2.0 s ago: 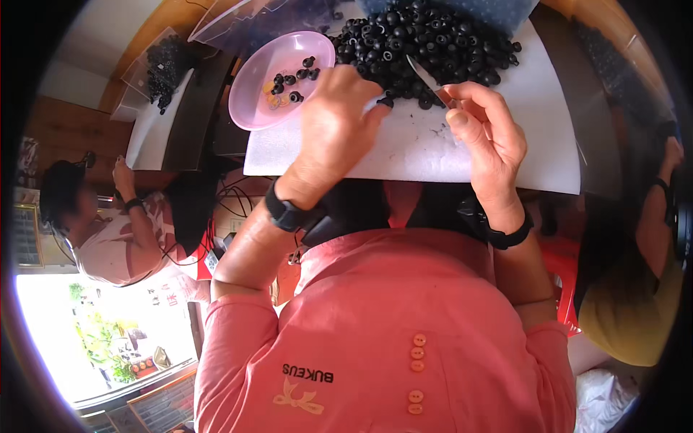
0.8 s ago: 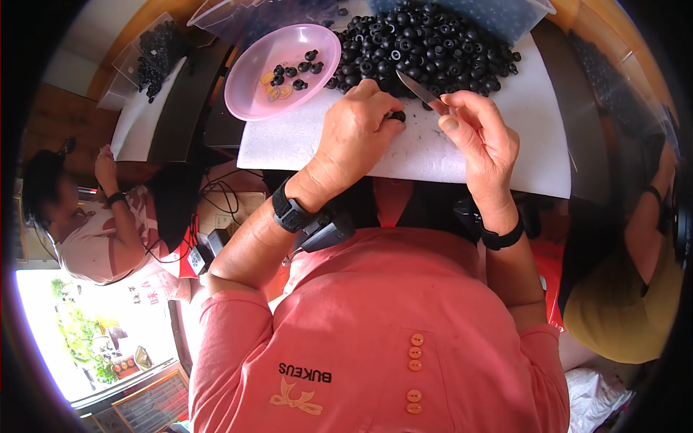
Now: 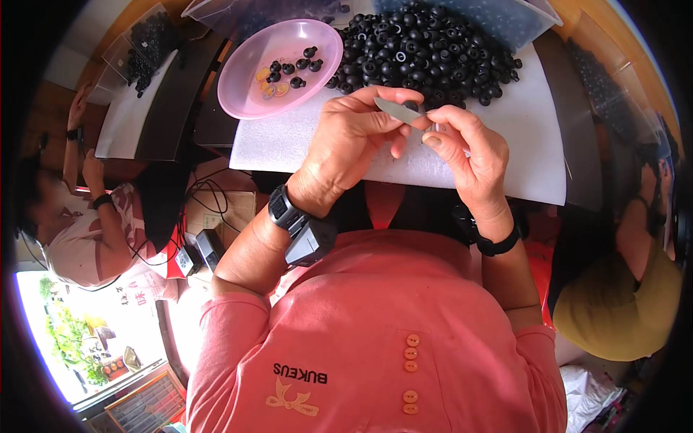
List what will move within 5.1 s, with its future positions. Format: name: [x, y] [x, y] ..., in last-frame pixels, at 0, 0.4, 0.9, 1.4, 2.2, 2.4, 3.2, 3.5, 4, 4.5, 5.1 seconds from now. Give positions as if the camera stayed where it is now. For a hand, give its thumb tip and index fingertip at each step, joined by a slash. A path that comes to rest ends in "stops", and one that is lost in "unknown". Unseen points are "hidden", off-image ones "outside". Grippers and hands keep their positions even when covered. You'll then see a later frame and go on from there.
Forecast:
small metal knife: [413, 118] [414, 118] [419, 116] [416, 111] [461, 90] [479, 84] [467, 89] [459, 90] [441, 96] [413, 120] [414, 117]
small black round cap: [410, 106] [414, 109] [420, 108] [367, 93] [283, 79] [264, 78] stops
small black round cap: hidden hidden hidden hidden hidden hidden [385, 124] [378, 118] [394, 113] [413, 107] [416, 109]
left hand: [397, 108]/[413, 97] [399, 108]/[411, 99] [404, 106]/[417, 99] [403, 103]/[416, 100] [282, 64]/[279, 51] [387, 102]/[383, 90] [391, 129]/[389, 117] [381, 127]/[377, 116] [373, 113]/[376, 101] [401, 112]/[413, 102] [402, 111]/[417, 105]
right hand: [426, 133]/[435, 112] [427, 133]/[435, 114] [430, 133]/[440, 108] [431, 127]/[431, 105] [471, 112]/[469, 91] [483, 113]/[479, 94] [473, 117]/[475, 96] [467, 114]/[470, 96] [451, 116]/[459, 99] [425, 133]/[434, 112] [425, 131]/[434, 105]

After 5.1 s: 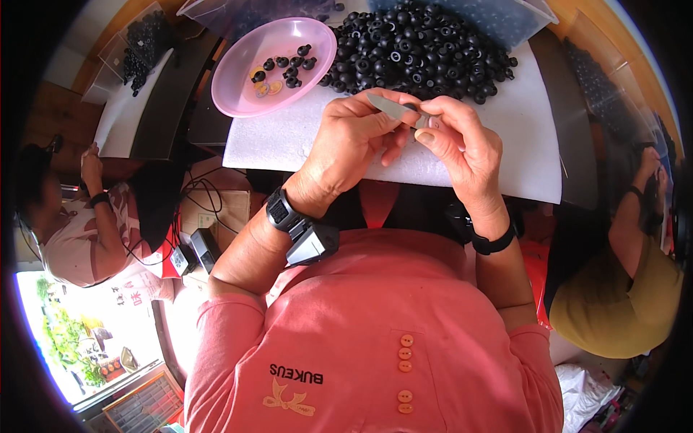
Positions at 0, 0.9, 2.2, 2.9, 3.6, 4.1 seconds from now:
small metal knife: [407, 115] [452, 82] [425, 100] [405, 125] [408, 119] [409, 118]
small black round cap: [409, 107] [416, 115] [262, 89] stops
small black round cap: hidden hidden hidden [395, 109] [411, 111] [414, 111]
left hand: [396, 109]/[411, 103] [408, 113]/[425, 110] [382, 123]/[393, 110] [386, 118]/[398, 107] [396, 111]/[414, 104] [397, 110]/[413, 103]
right hand: [418, 129]/[427, 103] [454, 109]/[457, 89] [434, 120]/[452, 103] [417, 141]/[435, 119] stops

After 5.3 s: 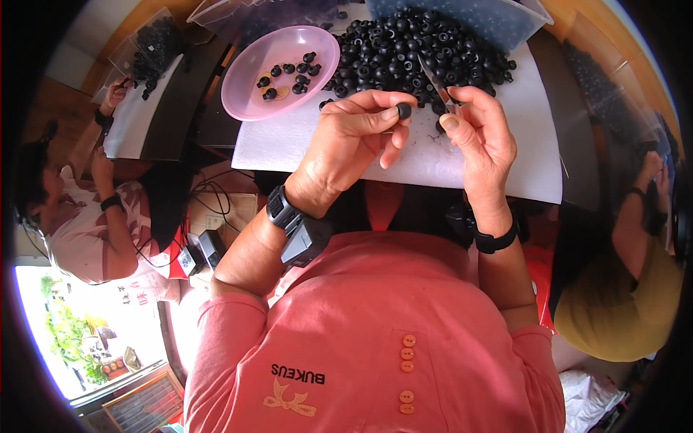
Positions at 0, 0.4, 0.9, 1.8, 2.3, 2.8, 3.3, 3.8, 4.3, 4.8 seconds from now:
small metal knife: [440, 89] [480, 89] [473, 93] [454, 99] [432, 101] [425, 103] [426, 102] [412, 123] [416, 117] [415, 117]
small black round cap: [403, 110] [280, 63] [285, 84] stops
small black round cap: [441, 127] [441, 127] [433, 126] [421, 131] hidden hidden hidden [407, 101] [418, 108] [420, 109]
left hand: [392, 105]/[409, 101] [279, 63]/[279, 47] [419, 125]/[427, 118] [413, 135]/[417, 124] [405, 129]/[410, 120] [405, 142]/[405, 132] [398, 134]/[402, 125] [386, 104]/[403, 101] [400, 112]/[415, 107] [404, 113]/[414, 105]
right hand: [443, 116]/[455, 93] [471, 115]/[479, 95] [468, 122]/[478, 102] [457, 125]/[466, 106] [436, 124]/[449, 106] [429, 124]/[444, 104] [429, 127]/[445, 103] [420, 138]/[434, 119] stops

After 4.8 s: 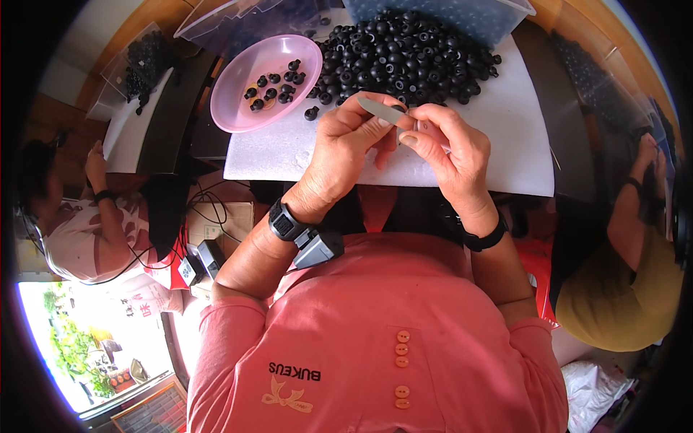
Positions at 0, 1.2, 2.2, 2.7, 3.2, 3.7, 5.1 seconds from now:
small metal knife: [397, 118] [392, 118] [392, 119] [392, 119] [391, 122] [381, 119] [415, 87]
left hand: [386, 114]/[397, 106] [387, 113]/[397, 106] [388, 116]/[397, 109] [387, 118]/[398, 112] [386, 120]/[396, 115] [372, 121]/[386, 112] [387, 118]/[389, 110]
right hand: [402, 134]/[417, 113] [400, 134]/[412, 104] [400, 135]/[410, 108] [399, 137]/[410, 111] [398, 138]/[406, 115] [395, 135]/[406, 112] [418, 107]/[432, 91]

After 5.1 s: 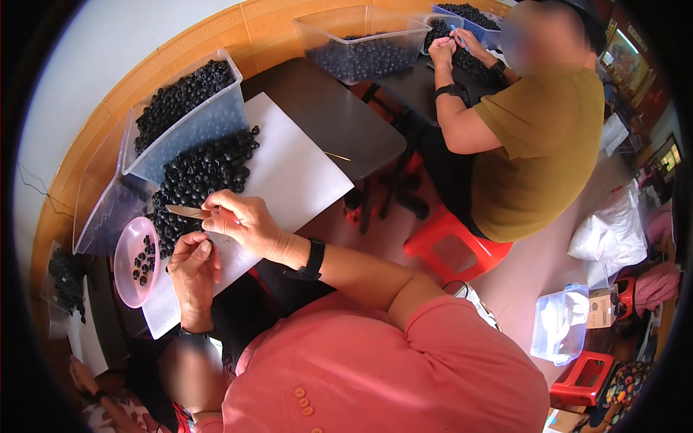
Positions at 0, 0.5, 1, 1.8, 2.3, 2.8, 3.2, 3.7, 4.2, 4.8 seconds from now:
small metal knife: [197, 213] [197, 219] [197, 210] [225, 200] [214, 204] [216, 206] [211, 214] [202, 226] [200, 227] [203, 236]
small black round cap: hidden hidden hidden [169, 263] [180, 258] [191, 253] [200, 249] [197, 251] [209, 257] [190, 234]
left hand: [204, 241]/[204, 234] [205, 245]/[206, 239] [202, 244]/[203, 239] [172, 269]/[168, 266] [182, 275]/[180, 266] [205, 261]/[208, 240] [205, 255]/[194, 254] [196, 258]/[193, 250] [208, 264]/[205, 254] [184, 239]/[193, 230]
right hand: [207, 223]/[209, 206] [207, 229]/[209, 212] [214, 221]/[211, 206] [232, 215]/[227, 197] [221, 222]/[220, 201] [223, 223]/[222, 203] [223, 228]/[219, 207] [213, 237]/[212, 215] [212, 237]/[211, 216] [213, 241]/[211, 227]

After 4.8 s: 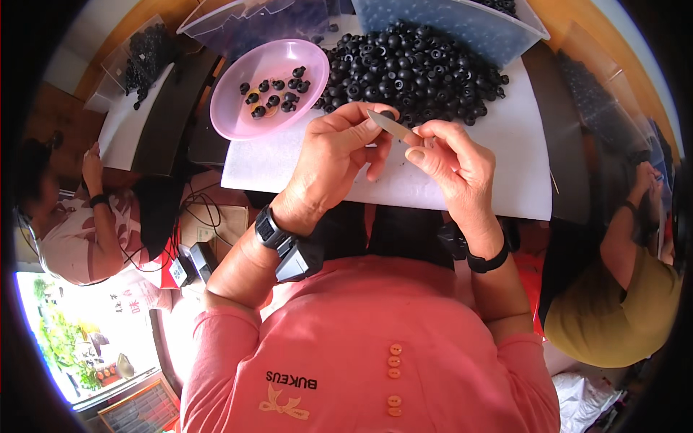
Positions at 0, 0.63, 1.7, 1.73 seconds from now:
small metal knife: [403, 133] [404, 135] [410, 122] [422, 118]
small black round cap: [387, 117] hidden [397, 134] [394, 131]
right hand: [412, 149]/[422, 133] [412, 151]/[424, 133] [422, 142]/[432, 127] [427, 140]/[437, 125]

